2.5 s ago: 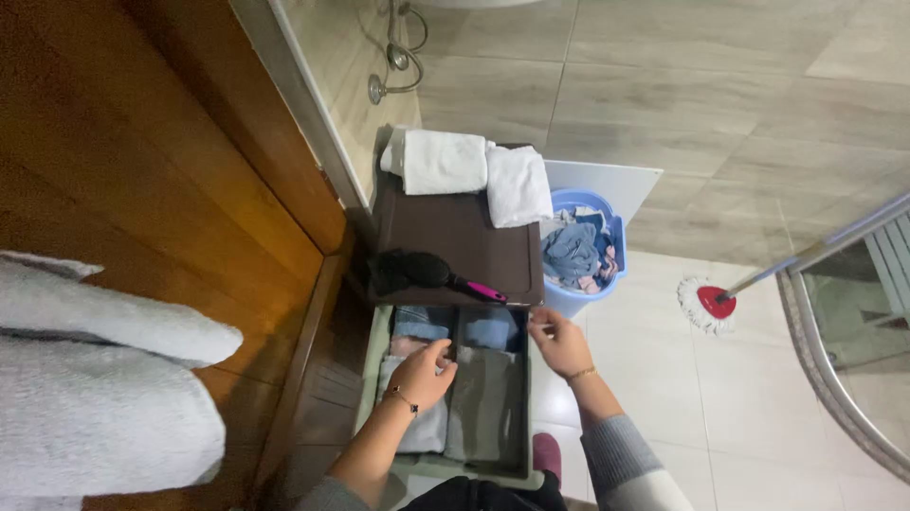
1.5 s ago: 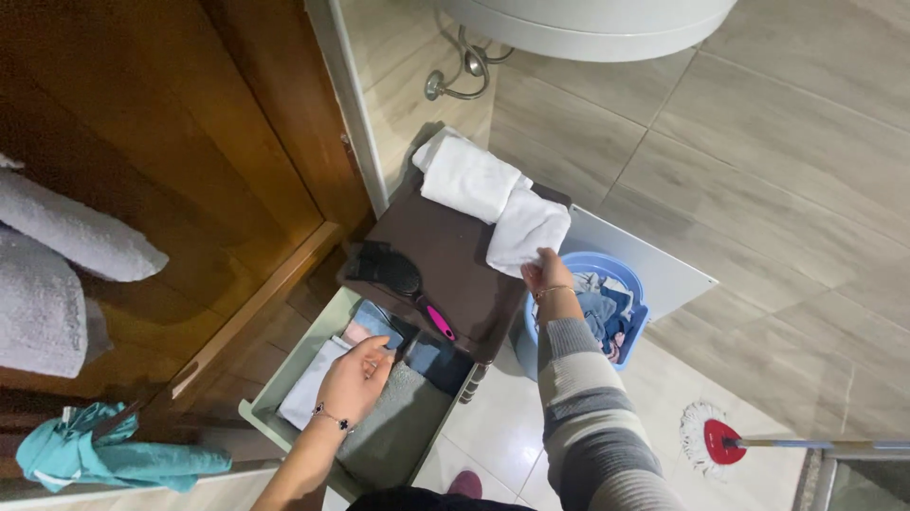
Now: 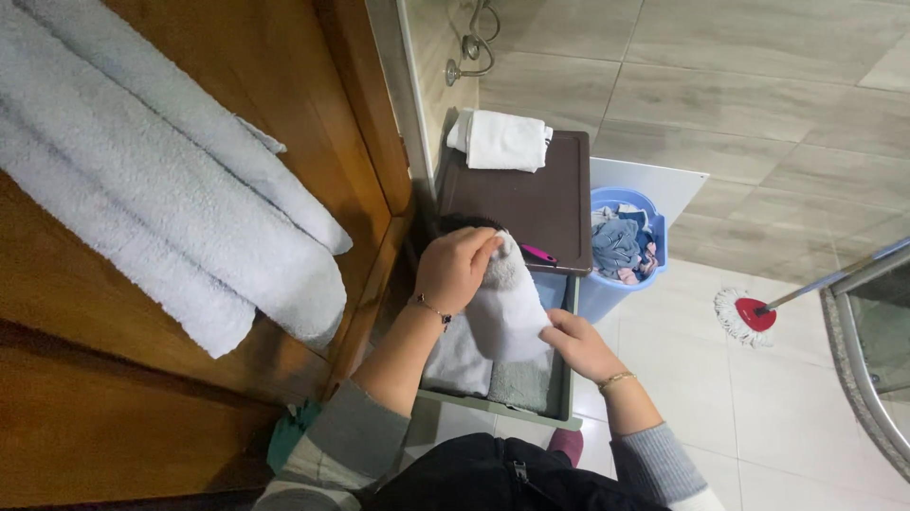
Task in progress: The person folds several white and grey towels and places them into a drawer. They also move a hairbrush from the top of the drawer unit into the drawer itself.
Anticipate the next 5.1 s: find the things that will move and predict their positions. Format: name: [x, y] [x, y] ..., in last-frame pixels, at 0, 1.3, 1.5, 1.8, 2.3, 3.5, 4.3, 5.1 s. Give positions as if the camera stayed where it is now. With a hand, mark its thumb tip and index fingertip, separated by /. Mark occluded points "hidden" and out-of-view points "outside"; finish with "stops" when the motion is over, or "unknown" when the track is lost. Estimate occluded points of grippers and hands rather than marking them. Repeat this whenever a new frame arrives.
white towel with yellow-green trim: [505, 301] [508, 305] [505, 292] [464, 336] [481, 341] [513, 275] [520, 272] [523, 229]
left hand: [498, 241]/[498, 237] [419, 267]/[412, 259] [407, 241]/[408, 247] [415, 258]/[415, 262] [454, 366]/[438, 353] [410, 200]/[406, 177] [409, 205]/[409, 193] [393, 176]/[399, 167]
right hand: [540, 333]/[535, 328] [593, 272]/[595, 260] [632, 256]/[598, 257] [524, 356]/[523, 354] [535, 365]/[541, 363] [625, 238]/[622, 228] [654, 231]/[653, 220] [663, 201]/[660, 186]

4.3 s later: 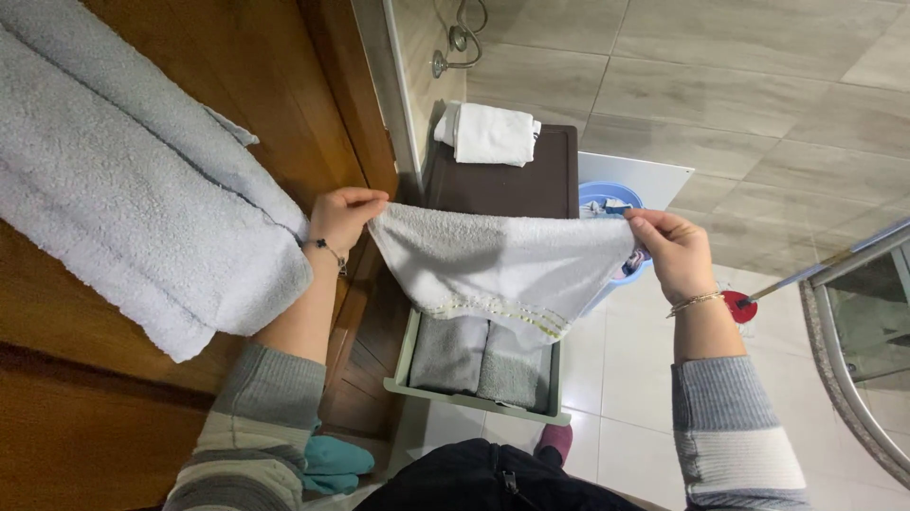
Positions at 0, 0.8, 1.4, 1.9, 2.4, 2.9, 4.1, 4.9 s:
white towel with yellow-green trim: [498, 267] [499, 223] [485, 334] [483, 324] [491, 317] [489, 321] [492, 292] [496, 331]
left hand: [384, 203]/[383, 191] [366, 174]/[371, 164] [374, 352]/[381, 352] [392, 293]/[390, 290] [481, 286]/[482, 273] [507, 302]/[501, 286] [467, 269]/[427, 258] [472, 356]/[463, 344]
right hand: [628, 221]/[627, 210] [636, 191]/[632, 176] [599, 371]/[595, 367] [565, 294]/[572, 292] [538, 341]/[537, 350] [516, 331]/[528, 347] [536, 275]/[530, 258] [541, 370]/[534, 345]

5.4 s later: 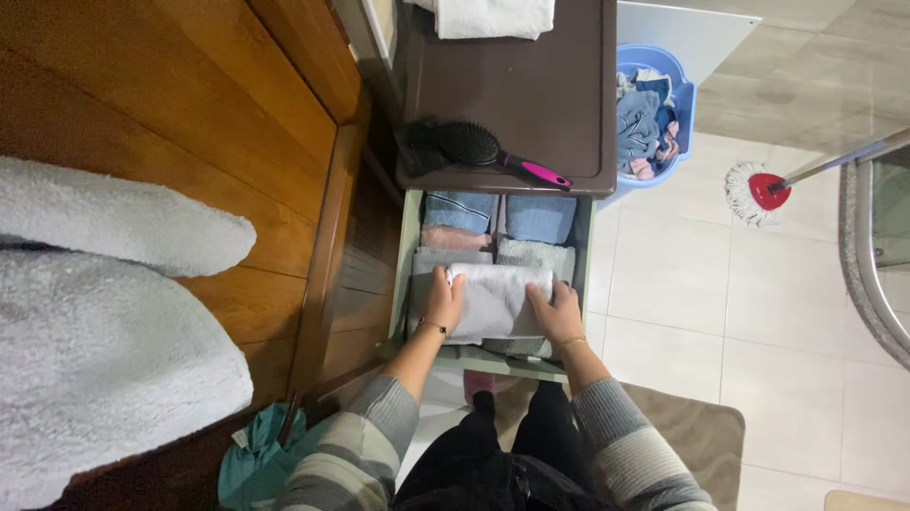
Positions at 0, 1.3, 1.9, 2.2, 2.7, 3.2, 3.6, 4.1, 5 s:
white towel with yellow-green trim: [498, 301] [459, 214] [461, 213] [461, 218] [458, 217] [457, 223] [460, 243] stops
left hand: [461, 275]/[451, 272] [448, 197]/[436, 194] [443, 205]/[428, 212] [444, 205]/[441, 216] [432, 203]/[421, 214] [431, 211]/[419, 221] [429, 234]/[419, 232] [442, 226]/[437, 222] [457, 257]/[454, 250]
right hand: [525, 287]/[541, 291] [473, 211]/[478, 195] [459, 199]/[475, 208] [470, 199]/[482, 200] [484, 217]/[509, 199] [480, 215]/[500, 202] [498, 249]/[501, 244] [550, 129]/[556, 114] [517, 26]/[515, 25]

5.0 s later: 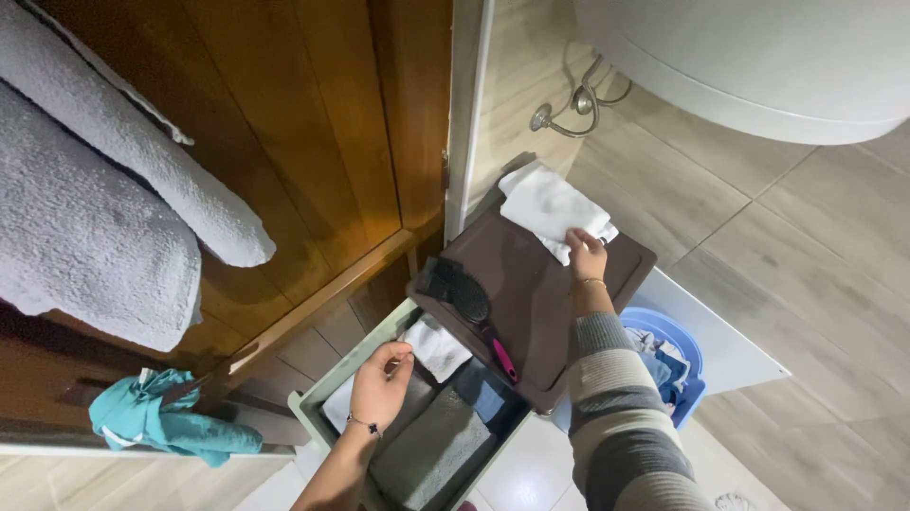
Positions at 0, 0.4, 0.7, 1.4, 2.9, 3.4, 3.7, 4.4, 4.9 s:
white cloth with gathered edge: [555, 210] [562, 235] [503, 338] [276, 470] [320, 407] [321, 414] [334, 458] [417, 404] [425, 395]
left hand: [407, 357]/[411, 351] [406, 338]/[405, 327] [415, 306]/[420, 286] [332, 440]/[346, 420] [292, 362]/[296, 357] [264, 343]/[268, 334] [269, 323]/[272, 310] [364, 325]/[385, 311] [343, 361]/[362, 373]
right hand: [569, 233]/[571, 230] [627, 246]/[630, 226] [639, 405]/[638, 380] [425, 492]/[444, 472] [465, 466]/[469, 460] [469, 483]/[479, 476] outside [513, 464]/[535, 434] [484, 489]/[473, 463]

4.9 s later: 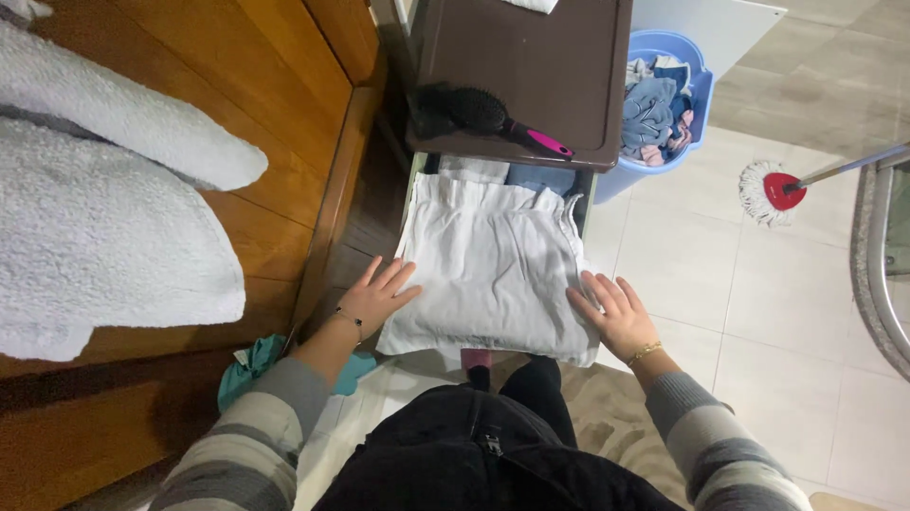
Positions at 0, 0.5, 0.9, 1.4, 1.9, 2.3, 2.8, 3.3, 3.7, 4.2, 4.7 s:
white cloth with gathered edge: [491, 267] [506, 276] [499, 241] [497, 247] [498, 252] [526, 245] [525, 278] [490, 287] [533, 193] [503, 311] [498, 300]
left hand: [397, 287]/[422, 284] [392, 289]/[395, 285] [385, 247]/[385, 269] [385, 258]/[378, 280] [386, 269]/[382, 283] [417, 245]/[381, 213] [471, 314]/[487, 277] [468, 223]/[426, 187] [469, 242]/[482, 179] [462, 334]/[458, 306] [464, 274]/[454, 275]
right hand: [590, 307]/[570, 292] [606, 291]/[599, 275] [610, 240]/[612, 254] [612, 266]/[627, 269] [542, 269]/[533, 274] [541, 306]/[538, 275] [557, 310]/[568, 254] [557, 253]/[549, 232] [577, 261]/[607, 195] [529, 358]/[538, 337] [530, 300]/[551, 290]

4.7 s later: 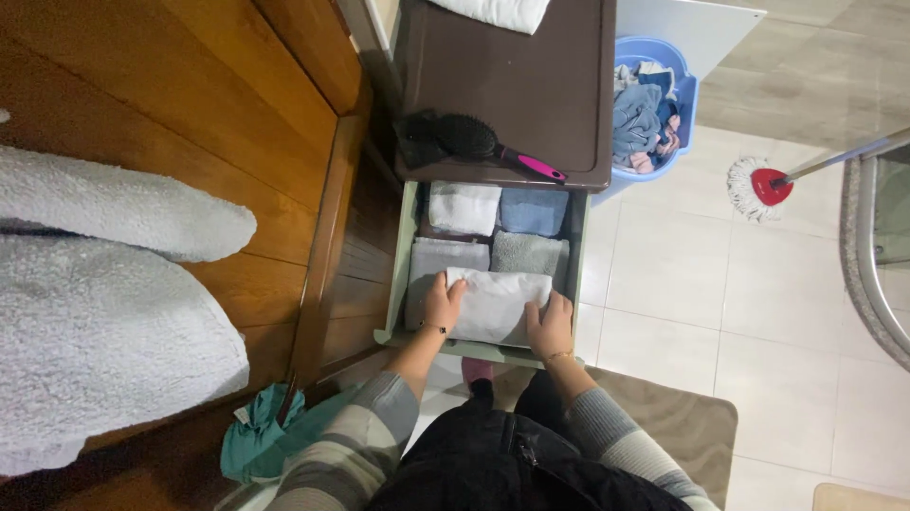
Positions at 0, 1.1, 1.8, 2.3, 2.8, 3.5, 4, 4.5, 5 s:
white cloth with gathered edge: [496, 305] [457, 293] [454, 279] [451, 279] [434, 308] stops
white towel with dark stripes: [492, 11] [492, 11] [492, 11] [492, 11] [492, 11] outside [512, 0] [643, 5] [532, 362]
left hand: [462, 281]/[451, 281] [448, 282]/[432, 272] [465, 315]/[463, 271] [468, 315]/[461, 269] [475, 271]/[463, 247] [477, 219]/[472, 204] [480, 216]/[477, 201] [483, 161]/[470, 136] [473, 212]/[470, 216]
right hand: [529, 305]/[549, 293] [475, 306]/[478, 305] [478, 311]/[476, 267] [477, 306]/[476, 279] [552, 181]/[552, 173] [528, 36]/[531, 37] [557, 39]/[563, 49] [682, 81]/[665, 27] [603, 353]/[590, 338]

